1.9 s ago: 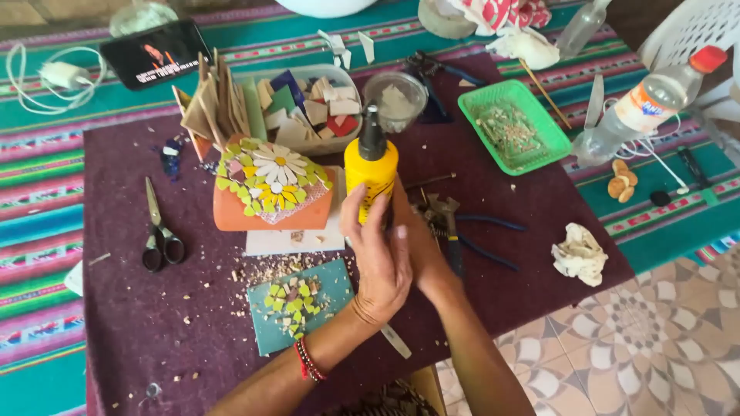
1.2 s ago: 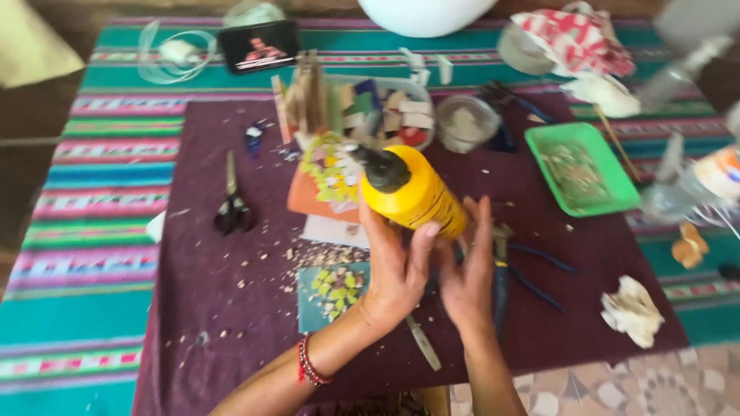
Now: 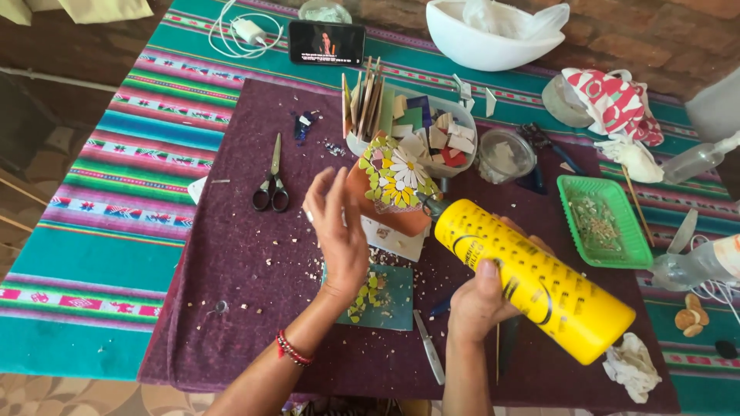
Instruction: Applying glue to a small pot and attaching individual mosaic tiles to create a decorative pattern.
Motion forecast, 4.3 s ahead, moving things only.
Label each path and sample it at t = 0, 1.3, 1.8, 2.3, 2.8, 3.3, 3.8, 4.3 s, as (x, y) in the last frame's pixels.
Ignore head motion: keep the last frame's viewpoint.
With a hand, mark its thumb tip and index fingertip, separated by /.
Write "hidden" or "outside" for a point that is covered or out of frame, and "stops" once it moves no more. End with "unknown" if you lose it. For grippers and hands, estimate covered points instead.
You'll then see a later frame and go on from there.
yellow glue bottle: (526, 277) (577, 116) (549, 123) (561, 115) (569, 115) (559, 120) (503, 137) (507, 131)
terracotta pot with flower mosaic: (393, 187) (413, 188) (406, 199) (404, 197) (407, 197) (399, 196) (391, 192) (380, 188)
left hand: (349, 200)/(345, 167) (359, 230)/(417, 169) (381, 208)/(428, 164) (363, 189)/(424, 173) (379, 216)/(426, 182) (361, 221)/(416, 158) (363, 229)/(406, 160) (366, 223)/(385, 129)
right hand: (487, 243)/(560, 250) (509, 123)/(547, 108) (509, 131)/(523, 121) (532, 126)/(561, 109) (537, 127)/(565, 108) (530, 127)/(550, 110) (454, 148)/(516, 110) (442, 141)/(517, 101)

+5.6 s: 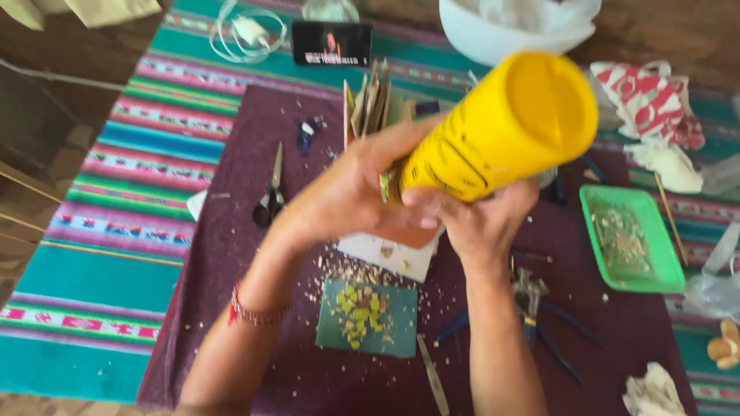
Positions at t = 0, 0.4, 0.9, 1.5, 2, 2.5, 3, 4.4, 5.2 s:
yellow glue bottle: (491, 133) (483, 134) (482, 133) (481, 142) (492, 146) (493, 147) (509, 143) (515, 143) (534, 148)
left hand: (439, 221)/(455, 115) (437, 218)/(444, 120) (435, 212)/(438, 121) (431, 217)/(440, 131) (439, 223)/(449, 137) (443, 220)/(455, 135) (454, 220)/(465, 129) (456, 221)/(470, 130) (470, 220)/(488, 134)
right hand: (413, 189)/(462, 151) (408, 179)/(447, 147) (405, 177)/(443, 153) (407, 181)/(448, 163) (415, 182)/(453, 171) (421, 180)/(460, 160) (433, 175)/(472, 164) (436, 176)/(478, 150) (458, 176)/(496, 167)

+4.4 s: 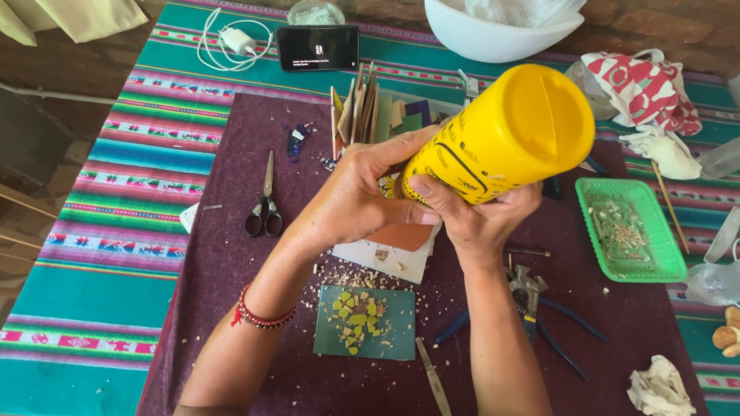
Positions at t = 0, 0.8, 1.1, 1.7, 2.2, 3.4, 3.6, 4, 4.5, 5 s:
yellow glue bottle: (495, 139) (517, 143) (524, 143) (526, 141) (524, 135) (500, 152) (501, 157) (485, 157) (470, 148) (464, 150)
left hand: (441, 220)/(450, 128) (456, 218)/(469, 131) (465, 216)/(479, 129) (465, 216)/(482, 130) (466, 213)/(486, 131) (446, 226)/(459, 136) (441, 228)/(456, 134) (432, 228)/(444, 135) (419, 224)/(431, 129) (415, 228)/(425, 133)
right hand: (418, 176)/(460, 147) (441, 175)/(480, 163) (448, 172)/(486, 158) (451, 168)/(484, 154) (451, 163)/(484, 153) (430, 183)/(470, 169) (428, 185)/(472, 160) (416, 187)/(461, 167) (402, 180)/(440, 158) (399, 184)/(442, 158)

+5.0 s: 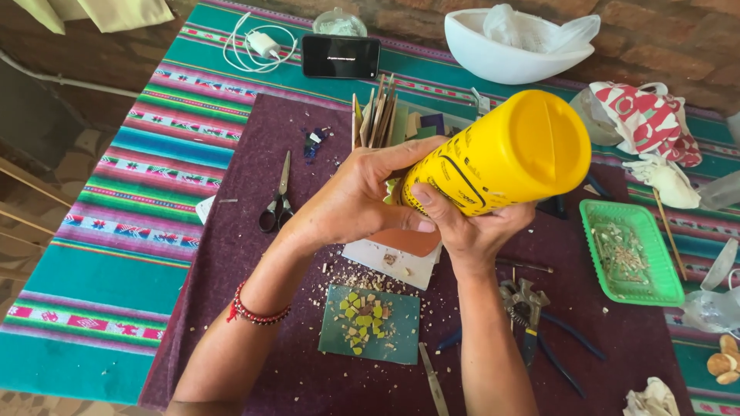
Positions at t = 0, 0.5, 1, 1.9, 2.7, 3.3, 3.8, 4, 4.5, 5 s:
yellow glue bottle: (493, 157) (493, 162) (501, 170) (467, 264) (547, 204) (549, 211) (539, 220) stops
left hand: (436, 229)/(453, 141) (442, 234)/(457, 150) (447, 235)/(468, 151) (477, 258)/(509, 272) (555, 252)/(548, 163) (580, 238)/(570, 188) (475, 265)/(496, 245) (387, 280)/(425, 273) (358, 298)/(390, 288) (387, 236)/(393, 215)
right hand: (424, 187)/(465, 166) (428, 191)/(467, 170) (430, 200)/(499, 152) (439, 293)/(457, 202) (518, 212)/(582, 195) (504, 241)/(601, 217) (442, 282)/(450, 259) (394, 295)/(392, 282) (386, 319)/(377, 321) (389, 238)/(406, 214)

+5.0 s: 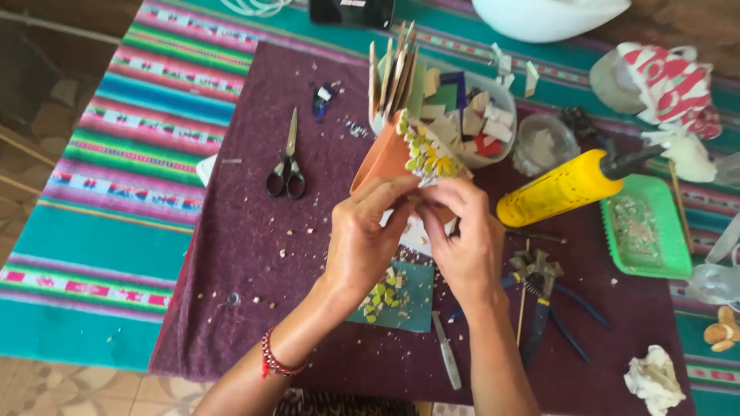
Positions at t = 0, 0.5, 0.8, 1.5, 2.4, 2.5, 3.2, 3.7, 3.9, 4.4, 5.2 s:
left hand: (413, 202)/(422, 179) (420, 180)/(424, 162) (422, 181)/(416, 160) (425, 179)/(423, 158) (422, 182)/(416, 154) (422, 182)/(417, 153) (417, 179)/(422, 163) (421, 181)/(428, 166) (415, 184)/(420, 164) (398, 194)/(413, 160) (401, 196)/(422, 168)
right hand: (413, 204)/(434, 178) (440, 177)/(476, 147) (452, 190)/(487, 152) (452, 203)/(477, 153) (458, 202)/(479, 153) (457, 203)/(479, 152) (453, 200)/(469, 154) (450, 201)/(453, 153) (449, 199)/(448, 157) (453, 202)/(456, 155) (457, 203)/(482, 151)

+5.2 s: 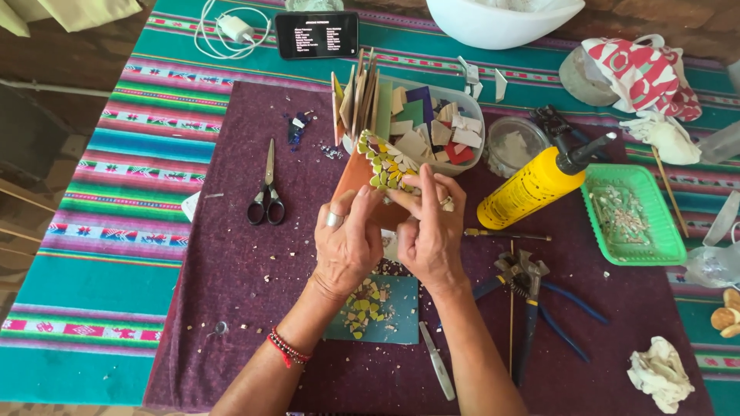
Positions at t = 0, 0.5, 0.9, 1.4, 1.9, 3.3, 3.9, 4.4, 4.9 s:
small green mosaic tile: hidden hidden hidden hidden hidden hidden hidden (376, 239) (397, 199)
left hand: (362, 214)/(375, 186) (359, 214)/(369, 184) (361, 218)/(371, 190) (361, 216)/(369, 186) (362, 218)/(375, 190) (344, 257)/(370, 236) (343, 283)/(355, 255) (368, 238)/(365, 180) (343, 212)/(331, 178)
right hand: (418, 215)/(426, 164) (405, 214)/(404, 169) (422, 213)/(449, 171) (417, 217)/(428, 167) (435, 215)/(459, 164) (362, 286)/(357, 287) (354, 285)/(355, 285) (382, 242)/(375, 236) (400, 205)/(401, 196)

